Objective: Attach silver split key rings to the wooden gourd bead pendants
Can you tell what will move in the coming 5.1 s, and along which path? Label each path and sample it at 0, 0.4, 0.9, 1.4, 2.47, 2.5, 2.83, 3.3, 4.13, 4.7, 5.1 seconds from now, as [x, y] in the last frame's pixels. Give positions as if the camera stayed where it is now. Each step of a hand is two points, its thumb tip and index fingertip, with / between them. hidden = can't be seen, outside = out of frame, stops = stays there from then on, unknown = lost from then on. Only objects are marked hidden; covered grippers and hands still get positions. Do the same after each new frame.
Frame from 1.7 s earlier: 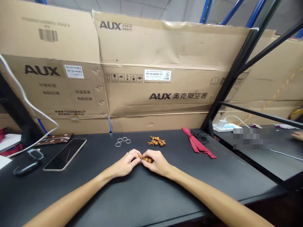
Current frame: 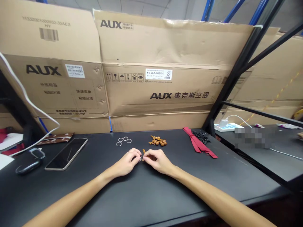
wooden gourd bead pendant: [145, 154] [146, 162] [144, 163] [145, 163] [140, 166] [140, 166] [140, 165] [140, 165] [140, 165] [140, 159] [143, 155]
silver split key ring: [141, 158] [141, 158] [141, 157] [141, 156] [138, 154] [138, 154] [138, 155] [138, 155] [139, 156] [135, 155] [134, 155]
left hand: [141, 156]/[139, 163] [142, 156]/[139, 163] [142, 156]/[140, 163] [140, 155]/[138, 162] [138, 153]/[136, 160] [138, 153]/[136, 160] [137, 153]/[136, 160] [138, 155]/[136, 161] [137, 156]/[137, 162] [134, 156]/[136, 160] [134, 158]/[132, 159]
right hand: [144, 158]/[145, 161] [146, 158]/[145, 158] [145, 157]/[146, 157] [145, 156]/[146, 158] [140, 156]/[140, 159] [140, 156]/[140, 159] [141, 156]/[141, 159] [140, 157]/[141, 160] [141, 157]/[142, 159] [138, 162]/[143, 157] [141, 157]/[143, 155]

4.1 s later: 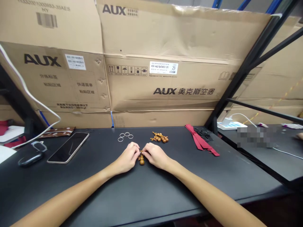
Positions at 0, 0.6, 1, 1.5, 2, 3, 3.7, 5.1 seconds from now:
wooden gourd bead pendant: [142, 160] [142, 154] [145, 150] [145, 148] [144, 149] [144, 148] [144, 148] [150, 130]
silver split key ring: [141, 151] [137, 151] [135, 151] [135, 150] [135, 150] [134, 149] [135, 150] [142, 129]
left hand: [139, 151]/[138, 157] [136, 152]/[137, 155] [136, 153]/[133, 154] stops
right hand: [143, 152]/[143, 155] [139, 158]/[145, 153] [143, 152]/[144, 150] [143, 150]/[143, 149] [143, 150]/[143, 150] [143, 149]/[143, 150] [144, 148]/[143, 148] [140, 156]/[139, 144]

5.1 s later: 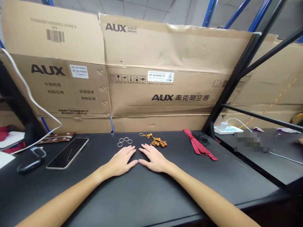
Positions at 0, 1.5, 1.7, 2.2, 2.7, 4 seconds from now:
wooden gourd bead pendant: [156, 144] [156, 144] [156, 144] [156, 144] [155, 143] [145, 154]
silver split key ring: [130, 141] [130, 141] [130, 141] [137, 151] [137, 154] [136, 156]
right hand: [140, 161]/[139, 149] [141, 159]/[141, 148] [141, 159]/[141, 148] [143, 155]/[142, 149] [157, 146]/[157, 145] [147, 153]/[145, 156]

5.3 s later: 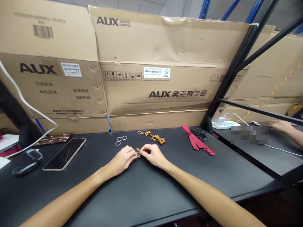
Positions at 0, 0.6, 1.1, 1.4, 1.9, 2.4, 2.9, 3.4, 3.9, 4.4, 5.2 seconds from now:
wooden gourd bead pendant: [139, 151] [138, 151] [137, 152] [137, 154] [138, 156] [141, 152] [137, 153] [136, 156] [136, 157] [136, 159] [136, 156]
silver split key ring: [138, 155] [137, 155] [138, 156] [137, 156] [135, 153] [135, 154] [132, 158] [131, 161] [131, 159] [131, 162] [133, 163]
right hand: [141, 152]/[140, 155] [141, 151]/[139, 155] [140, 152]/[138, 154] [139, 154]/[138, 157] [141, 155]/[140, 155] [142, 153]/[141, 150] [142, 154]/[140, 150] [139, 156]/[135, 153] [140, 158]/[136, 155] [139, 160]/[136, 157] [139, 157]/[136, 154]

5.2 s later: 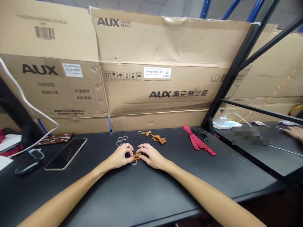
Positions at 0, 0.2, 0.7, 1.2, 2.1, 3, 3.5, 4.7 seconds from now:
wooden gourd bead pendant: [137, 156] [137, 157] [136, 162] [138, 154] [140, 155] [139, 138] stops
silver split key ring: [134, 163] [134, 162] [132, 158] [134, 157] [133, 154] [134, 139] stops
left hand: [133, 158]/[132, 159] [133, 157]/[133, 160] [129, 155]/[129, 157] [132, 155]/[133, 158] [132, 154]/[131, 158] [134, 156]/[135, 151] [136, 156]/[137, 146] [134, 160]/[136, 149]
right hand: [139, 157]/[136, 154] [139, 157]/[137, 155] [139, 163]/[137, 162] [141, 152]/[140, 152] [142, 157]/[140, 156] [141, 153]/[142, 148] [141, 156]/[139, 147] [151, 145]/[152, 138]

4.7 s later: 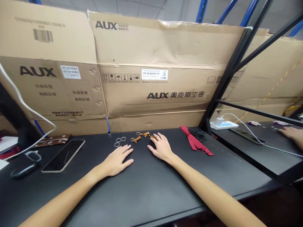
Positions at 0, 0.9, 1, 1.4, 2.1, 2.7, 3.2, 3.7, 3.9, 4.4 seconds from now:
wooden gourd bead pendant: hidden [144, 146] [144, 146] [144, 150] [142, 153] [143, 155] [143, 155] [141, 156] [140, 156] [138, 156]
silver split key ring: [117, 144] [120, 144] [125, 146] [130, 153] [129, 154] [131, 155] hidden hidden hidden [135, 156]
left hand: [132, 161]/[134, 150] [127, 153]/[124, 148] [128, 154]/[128, 149] [129, 155]/[131, 156] [128, 154]/[127, 159] [131, 156]/[130, 161] [131, 157]/[130, 162] [131, 156]/[131, 160] [132, 156]/[131, 161] [134, 158]/[135, 163]
right hand: [149, 146]/[150, 139] [147, 149]/[144, 146] [147, 150]/[144, 147] [147, 152]/[143, 149] [144, 155]/[141, 153] [144, 156]/[142, 156] [143, 156]/[143, 156] [142, 157]/[142, 156] [141, 157]/[140, 157] [139, 157]/[139, 158]

